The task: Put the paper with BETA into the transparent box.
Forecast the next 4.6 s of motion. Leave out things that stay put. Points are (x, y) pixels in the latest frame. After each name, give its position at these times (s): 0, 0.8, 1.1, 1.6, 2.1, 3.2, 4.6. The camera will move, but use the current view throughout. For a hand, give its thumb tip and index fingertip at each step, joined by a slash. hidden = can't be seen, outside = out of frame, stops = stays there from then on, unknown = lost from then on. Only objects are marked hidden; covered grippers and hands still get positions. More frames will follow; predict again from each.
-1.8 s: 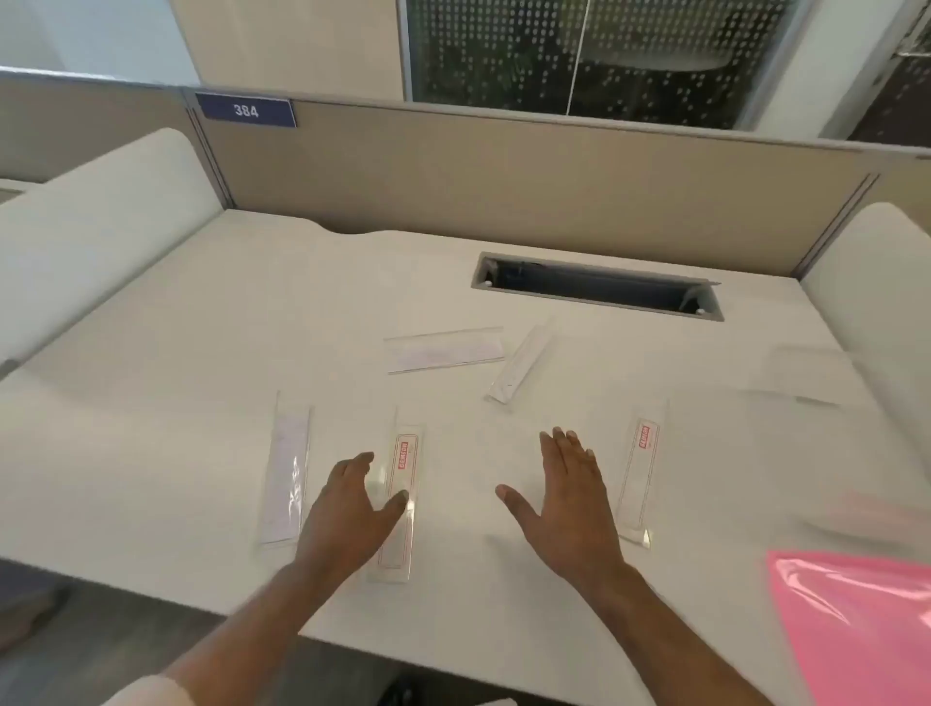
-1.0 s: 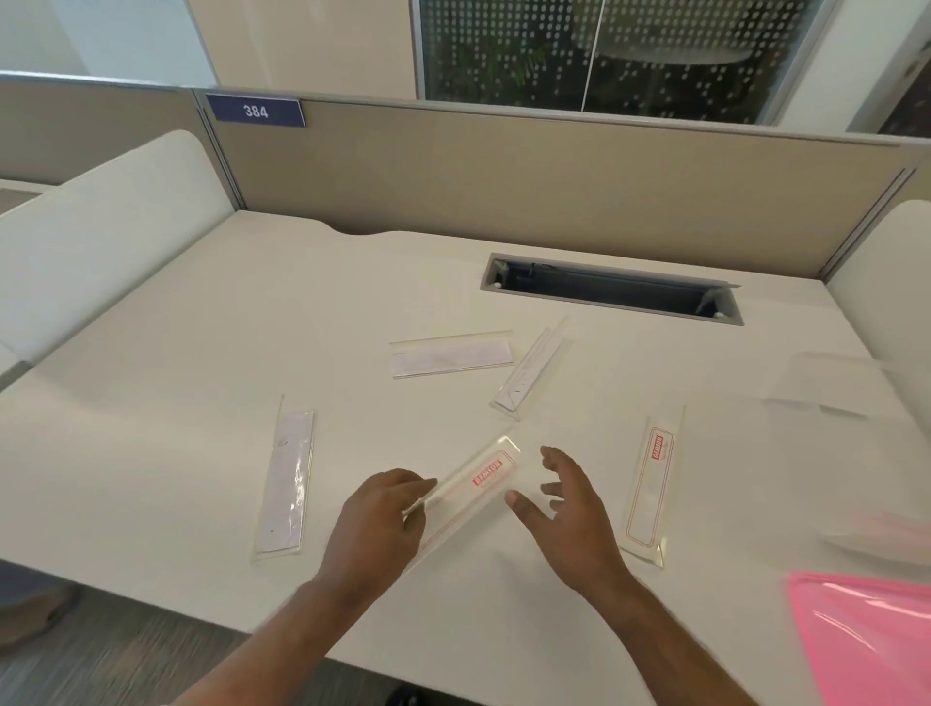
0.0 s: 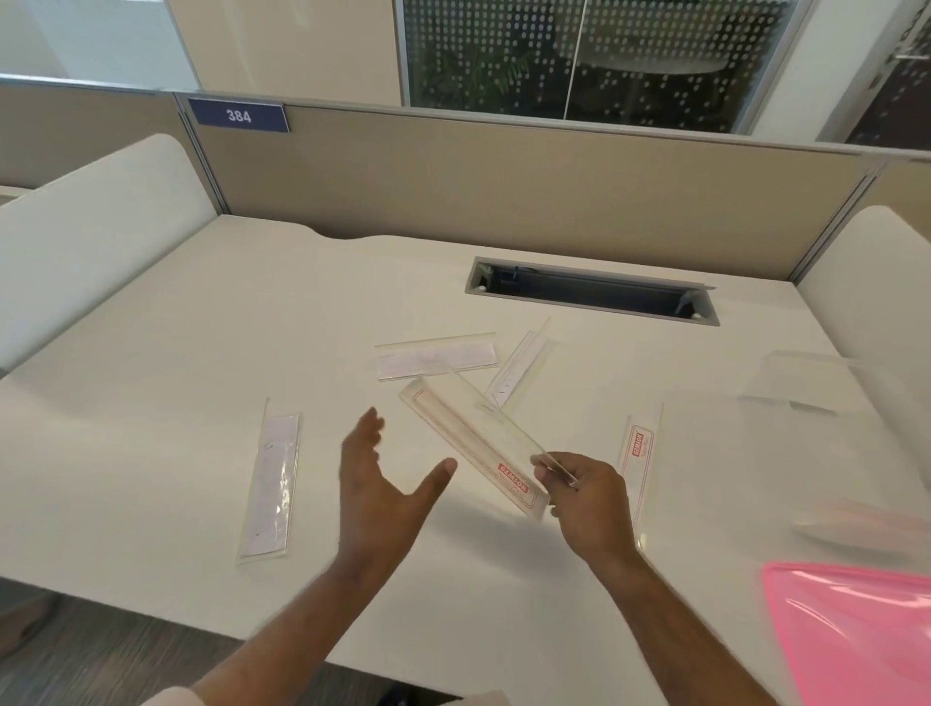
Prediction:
BETA paper in clear holder: (477, 444) (424, 410) (464, 426) (482, 442) (495, 429) (508, 413) (771, 414)
left hand: (452, 464)/(380, 410) (462, 457)/(441, 446) (462, 476)/(430, 432) (462, 482)/(438, 418) (426, 462)/(422, 389) (438, 449)/(437, 382) (516, 467)/(476, 418)
right hand: (541, 467)/(532, 458) (487, 483)/(498, 450) (502, 453)/(541, 376) (517, 468)/(538, 392) (556, 475)/(572, 403) (576, 458)/(586, 373) (791, 413)/(786, 395)

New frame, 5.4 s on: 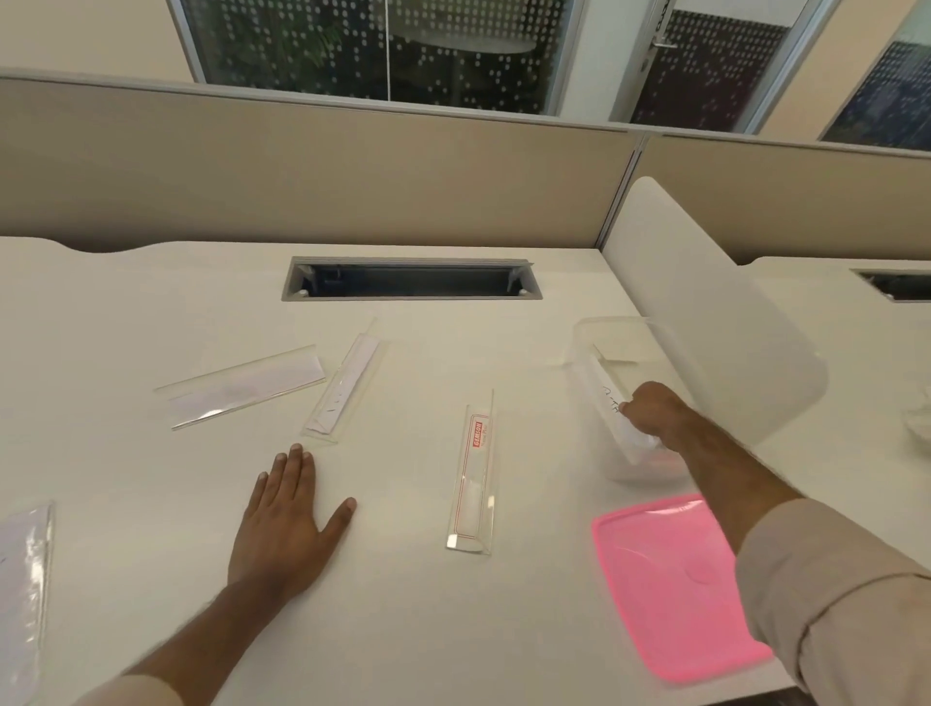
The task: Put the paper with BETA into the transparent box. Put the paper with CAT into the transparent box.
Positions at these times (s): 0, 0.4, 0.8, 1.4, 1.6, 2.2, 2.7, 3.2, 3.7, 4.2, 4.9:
BETA paper in clear holder: (614, 403) (605, 407) (599, 418) stops
CAT paper in clear holder: (473, 477) (473, 477) (473, 477) (473, 477) (473, 476) (438, 455) (347, 494) (304, 481) (333, 511) (335, 526) (315, 488)
left hand: (347, 497)/(299, 451) (346, 497)/(300, 449) (345, 497)/(298, 448) (346, 496)/(298, 448) (346, 495)/(298, 448) (334, 489)/(307, 465) (329, 498)/(339, 491) (293, 500)/(307, 496) (342, 538)/(310, 447) (368, 548)/(378, 483) (275, 520)/(265, 456)
right hand: (621, 410)/(635, 420) (610, 420)/(628, 421) (613, 362)/(618, 366) (464, 477)/(493, 458) (481, 494)/(496, 466) (459, 488)/(464, 448) (383, 509)/(362, 456) (351, 532)/(370, 486) (373, 491)/(383, 511) (357, 471)/(356, 501) (354, 554)/(372, 462)

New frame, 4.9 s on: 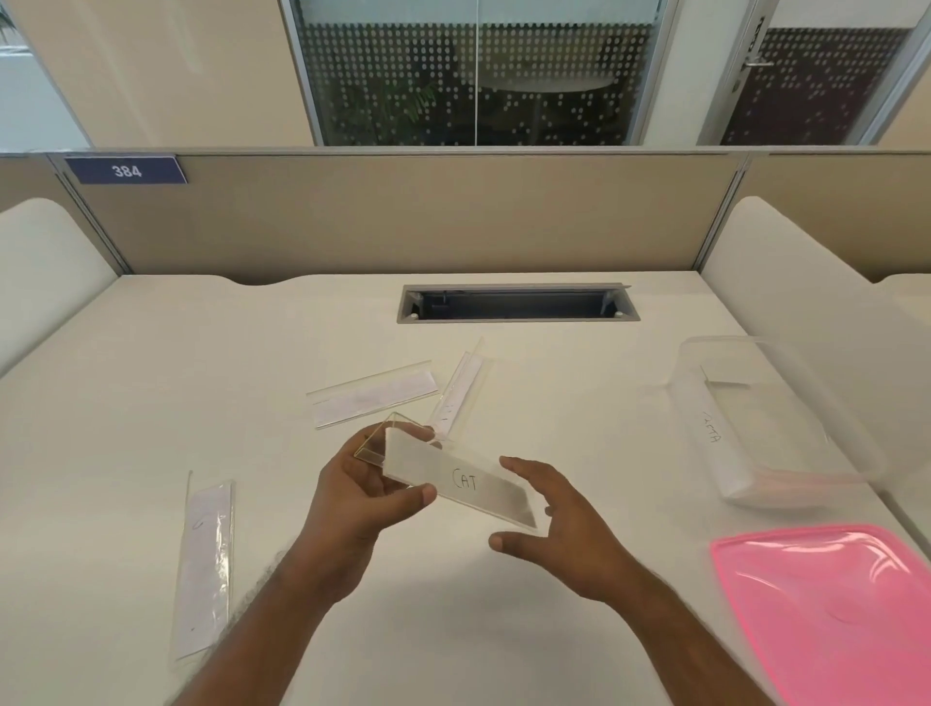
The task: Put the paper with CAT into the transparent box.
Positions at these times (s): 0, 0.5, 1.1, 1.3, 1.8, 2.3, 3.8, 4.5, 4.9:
CAT paper in clear holder: (455, 476) (467, 479) (488, 487) (490, 488) (493, 489) (510, 483) (622, 417) (772, 403) (754, 411)
left hand: (433, 495)/(422, 442) (407, 507)/(376, 425) (426, 533)/(412, 455) (425, 540)/(413, 459) (421, 543)/(409, 456) (437, 535)/(429, 451) (465, 495)/(421, 452) stops
right hand: (489, 538)/(499, 459) (517, 525)/(524, 463) (537, 518)/(537, 449) (540, 522)/(542, 449) (549, 532)/(551, 443) (566, 528)/(564, 441) (639, 471)/(658, 426) (772, 432)/(812, 431) (754, 451)/(791, 438)

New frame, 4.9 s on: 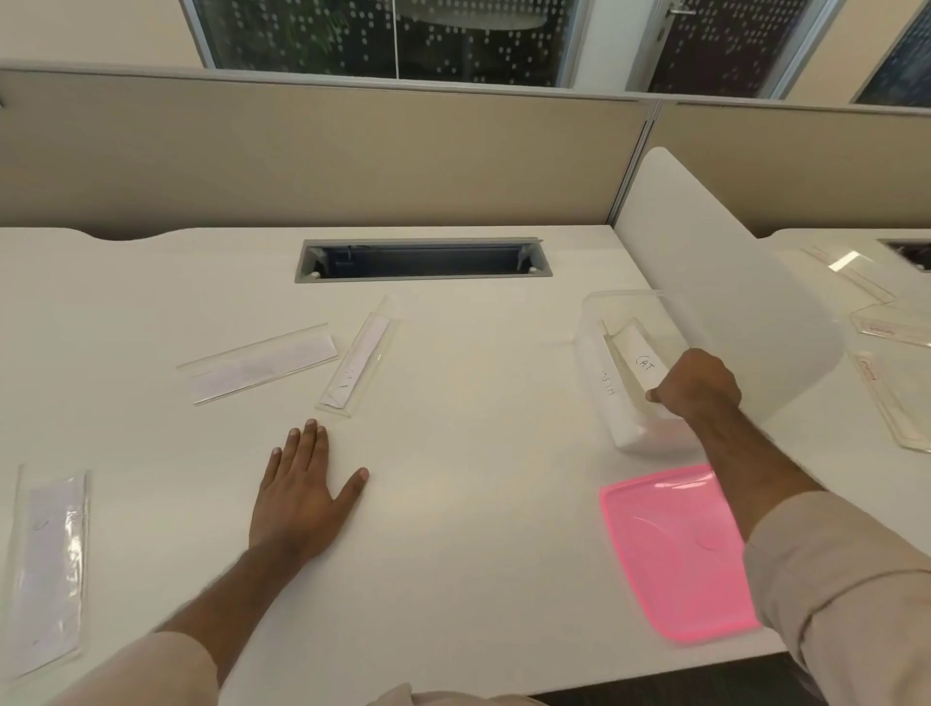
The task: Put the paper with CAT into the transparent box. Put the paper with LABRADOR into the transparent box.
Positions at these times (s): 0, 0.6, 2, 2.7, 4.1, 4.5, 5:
LABRADOR paper in clear holder: (358, 362) (358, 362) (356, 389) (336, 441) (322, 465) stops
left hand: (358, 468)/(313, 424) (359, 465)/(313, 422) (283, 430)/(294, 436) (222, 446)/(247, 459) (199, 468)/(227, 461) stops
right hand: (644, 402)/(677, 387) (651, 368)/(672, 370) (475, 417)/(477, 382) (432, 440)/(422, 428) (416, 443)/(401, 448) (422, 438)/(409, 443) (457, 421)/(456, 412)

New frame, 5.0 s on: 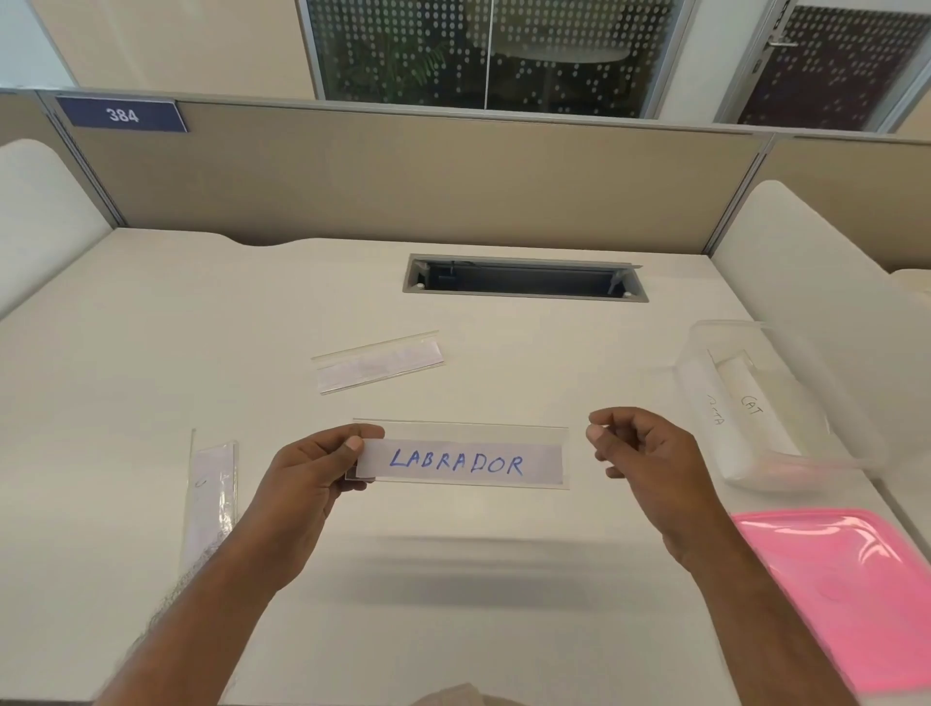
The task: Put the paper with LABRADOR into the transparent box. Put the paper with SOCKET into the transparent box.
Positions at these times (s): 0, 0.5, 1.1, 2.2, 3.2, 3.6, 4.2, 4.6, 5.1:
LABRADOR paper in clear holder: (458, 459) (463, 455) (515, 444) (800, 368) (722, 401) (711, 409) stops
SOCKET paper in clear holder: (209, 512) (209, 512) (209, 512) (209, 512) (209, 512) (209, 512) (209, 512) (209, 512) (254, 494)
left hand: (354, 441)/(381, 438) (359, 439)/(385, 433) (391, 419)/(400, 416) (523, 467)/(485, 419) (523, 467)/(485, 418) (521, 466)/(484, 418) (385, 478)/(359, 437) (226, 527)/(171, 502) (179, 546)/(197, 556)
right hand: (590, 430)/(590, 421) (540, 491)/(530, 403) (585, 491)/(581, 421) (825, 402)/(867, 357) (742, 420)/(741, 406) (750, 390)/(746, 383) (506, 416)/(503, 406) (383, 443)/(381, 431) (354, 462)/(353, 431)

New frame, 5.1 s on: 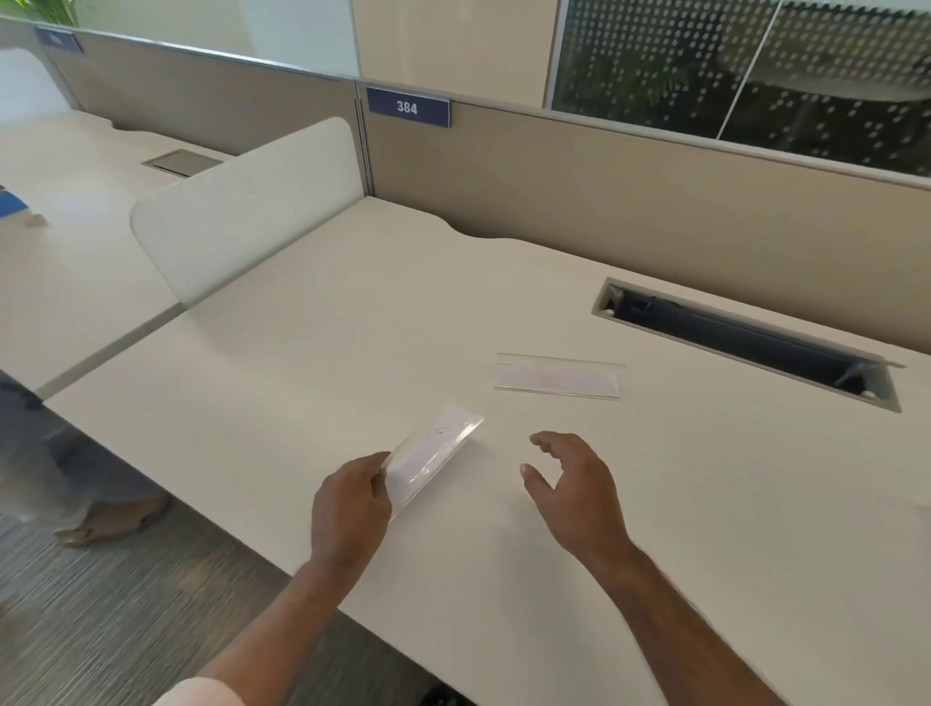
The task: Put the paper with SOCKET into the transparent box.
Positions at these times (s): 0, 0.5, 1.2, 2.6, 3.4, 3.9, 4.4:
SOCKET paper in clear holder: (428, 459) (533, 484) (598, 503) (637, 507) (585, 457) (589, 451) (624, 479)
left hand: (367, 477)/(381, 494) (460, 472)/(485, 463) (521, 520)/(522, 443) (563, 452)/(564, 481) (646, 486)/(633, 497) (624, 504)/(607, 500) (604, 551)/(581, 524)
right hand: (525, 468)/(531, 438) (576, 506)/(571, 445) (667, 559)/(686, 489) (743, 506)/(708, 522) (671, 515)/(639, 522) (681, 519)/(680, 509) (689, 559)/(743, 460)

